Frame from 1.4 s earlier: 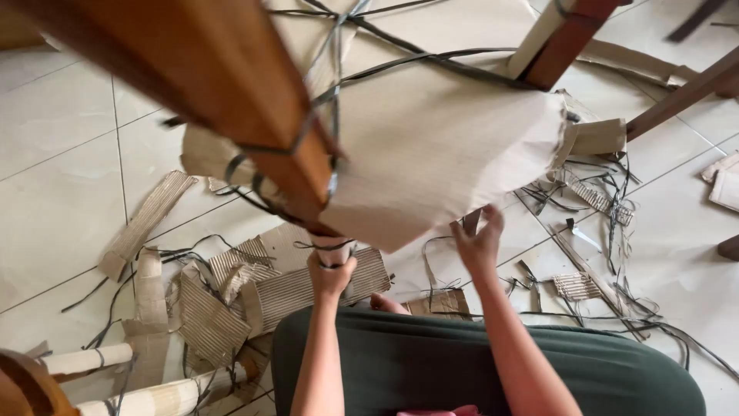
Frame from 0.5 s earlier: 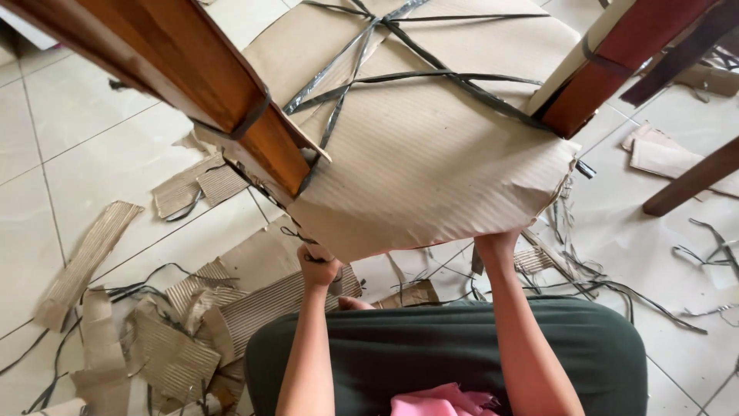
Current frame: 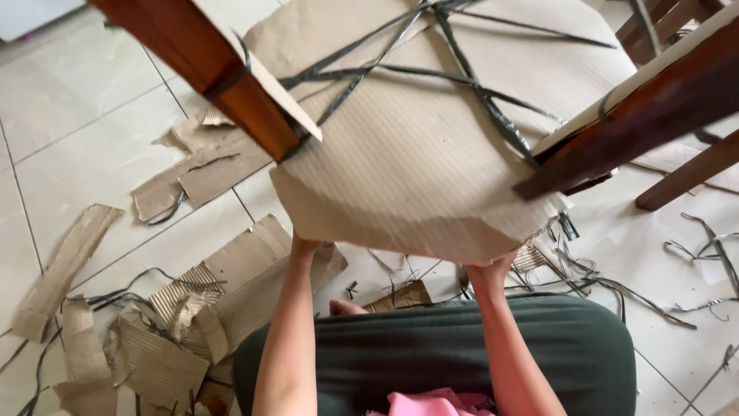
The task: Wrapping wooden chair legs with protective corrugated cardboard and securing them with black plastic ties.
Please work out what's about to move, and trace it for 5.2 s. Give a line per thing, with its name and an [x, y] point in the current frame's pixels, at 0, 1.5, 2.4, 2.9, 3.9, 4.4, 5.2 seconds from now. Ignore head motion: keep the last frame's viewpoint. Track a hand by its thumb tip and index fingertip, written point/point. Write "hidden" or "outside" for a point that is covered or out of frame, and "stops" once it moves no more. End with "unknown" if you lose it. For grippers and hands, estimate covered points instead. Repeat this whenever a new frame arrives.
wooden chair with cardboard-covered seat: [433, 116] [426, 119] [390, 191] [390, 191] [390, 191] [390, 191] [373, 158]
corrugated cardboard strip: [263, 296] [308, 286] [372, 321] [361, 357] [529, 338] [445, 267] [428, 228]
left hand: [337, 220]/[324, 208] [343, 288]/[344, 299] [384, 329]/[387, 342] [368, 347]/[335, 322] [459, 322]/[456, 273] [452, 292]/[418, 253] [444, 243]/[411, 218]
right hand: [503, 222]/[526, 217] [432, 263]/[445, 272] [424, 354]/[405, 314] [412, 367]/[393, 331] [450, 314]/[473, 282] [422, 277]/[442, 255] [422, 241]/[424, 230]

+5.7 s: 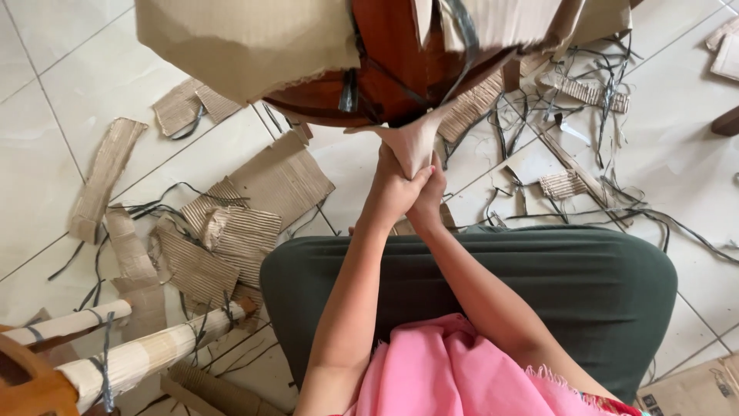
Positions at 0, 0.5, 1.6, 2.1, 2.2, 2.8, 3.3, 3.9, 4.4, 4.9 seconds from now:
wooden chair with cardboard-covered seat: [352, 29] [367, 38] [365, 25] stops
corrugated cardboard strip: [411, 148] [415, 168] [401, 195] [405, 184] [402, 183] [404, 172] [417, 177] [404, 190] stops
black plastic tie: hidden hidden [457, 178] [465, 170] [464, 171] [451, 185] [491, 177] [420, 232] [486, 208] [489, 151]
left hand: [432, 173]/[389, 135] [430, 183]/[395, 148] [421, 227]/[374, 208] [427, 184]/[411, 174] [422, 184]/[414, 177] [423, 182]/[415, 168] [444, 206]/[385, 166] [443, 231]/[455, 229] [357, 200]/[371, 191] [382, 219]/[350, 164]
right hand: [416, 157]/[419, 144] [399, 181]/[403, 163] [461, 186]/[458, 173] [470, 186]/[478, 159] [470, 189]/[477, 162] [466, 204]/[452, 197] [508, 197]/[514, 180] [437, 242]/[433, 213] [528, 222]/[539, 239] [498, 166]/[498, 179]

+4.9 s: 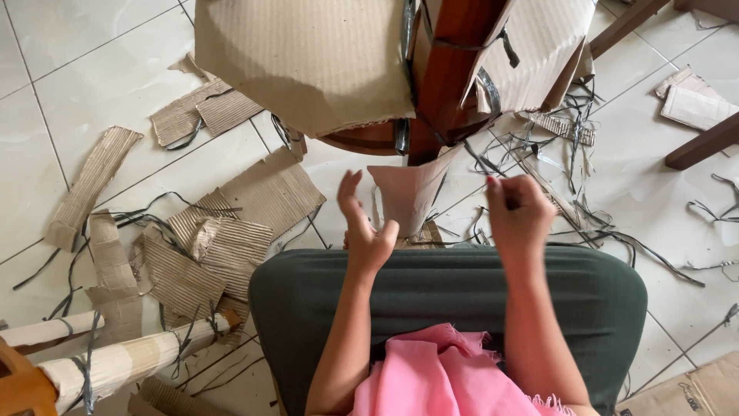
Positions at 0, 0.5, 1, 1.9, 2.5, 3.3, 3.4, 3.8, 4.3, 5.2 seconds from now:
black plastic tie: [485, 165] [450, 158] [401, 166] [377, 173] [393, 199] [378, 195] [383, 196] [404, 217] [425, 204] [441, 175]
left hand: [386, 225]/[358, 172] [395, 170]/[396, 169] [403, 163]/[399, 162] [396, 160]/[389, 160] [406, 184]/[400, 189] [390, 182]/[385, 193] [393, 181]/[388, 191] [403, 206]/[407, 216] [428, 204]/[438, 218] [435, 177]/[438, 172]
right hand: [493, 180]/[494, 191] [452, 165]/[457, 149] [397, 171]/[421, 149] [396, 164]/[408, 150] [403, 162]/[426, 154] [414, 185]/[424, 171] [425, 188]/[428, 172] [430, 186]/[439, 190] [436, 212]/[422, 178] [465, 204]/[475, 196]

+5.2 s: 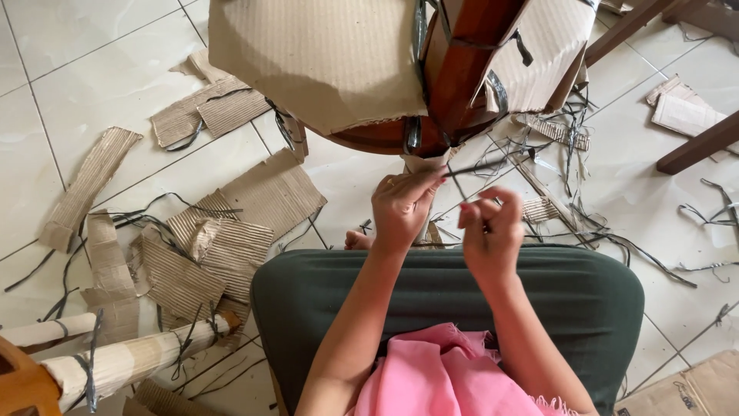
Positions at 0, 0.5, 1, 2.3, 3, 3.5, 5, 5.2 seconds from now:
black plastic tie: [448, 174] [439, 181] [419, 174] [412, 180] [417, 173] [425, 177] [420, 171] [420, 172]
left hand: [442, 177]/[446, 171] [445, 181]/[439, 185] [420, 166]/[416, 160] [392, 168]/[394, 167] [403, 184]/[397, 171] [422, 175]/[424, 180] [427, 185]/[407, 164] [427, 185]/[404, 165]
right hand: [472, 203]/[482, 195] [460, 193]/[464, 178] [446, 187]/[423, 187] [436, 189]/[434, 200] [435, 169]/[445, 182] [437, 169]/[446, 184] [431, 169]/[425, 170] [435, 174]/[424, 174]

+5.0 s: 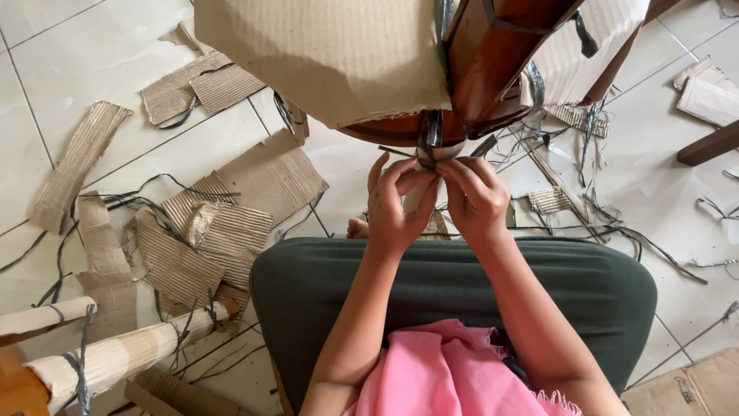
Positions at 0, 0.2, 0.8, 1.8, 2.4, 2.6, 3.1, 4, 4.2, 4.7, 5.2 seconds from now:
black plastic tie: hidden hidden hidden [554, 227] [554, 227] [554, 227] [554, 227] [527, 227] [549, 220] [556, 237] [546, 213]
left hand: [438, 181]/[418, 159] [439, 181]/[415, 159] [434, 181]/[407, 173] [422, 181]/[388, 174] [396, 162]/[375, 178] [393, 168]/[374, 180] [481, 244]/[474, 233] [491, 255]/[491, 253] [504, 234]/[505, 232] [557, 238]/[570, 222] [539, 214]/[544, 211]
right hand: [444, 164]/[437, 165] [448, 169]/[435, 169] [438, 175]/[434, 175] [430, 185]/[426, 179] [462, 161]/[453, 165] [459, 167]/[456, 166] [506, 246]/[501, 244] [457, 231]/[460, 226] [504, 230]/[507, 226] [578, 234]/[578, 231] [570, 210]/[556, 208]

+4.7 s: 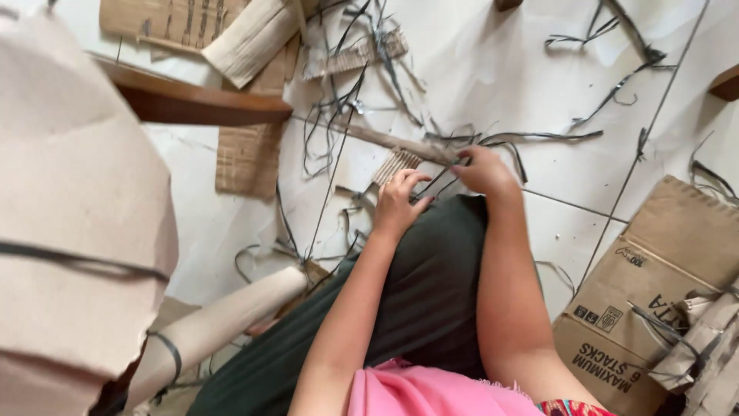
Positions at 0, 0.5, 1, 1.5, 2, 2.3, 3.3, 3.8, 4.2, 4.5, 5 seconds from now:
black plastic tie: [445, 176] [395, 196] [345, 267] [261, 377] [264, 388] outside [242, 349] [294, 258] [241, 262] [235, 268] [266, 305]
left hand: [430, 201]/[430, 179] [392, 200]/[392, 195] [325, 288]/[326, 289] outside/[211, 410] outside outside [178, 412]/[165, 411] [154, 405]/[147, 392] [183, 318]/[200, 286] [169, 312]/[170, 308] [243, 325]/[259, 325]
right hand: [456, 167]/[459, 157] [404, 194]/[394, 195] [356, 230]/[339, 227] [281, 387]/[278, 373] outside/[235, 401] outside [263, 349]/[258, 346] [317, 300]/[309, 302] [243, 270]/[226, 276] [215, 276]/[214, 283] [267, 316]/[262, 313]

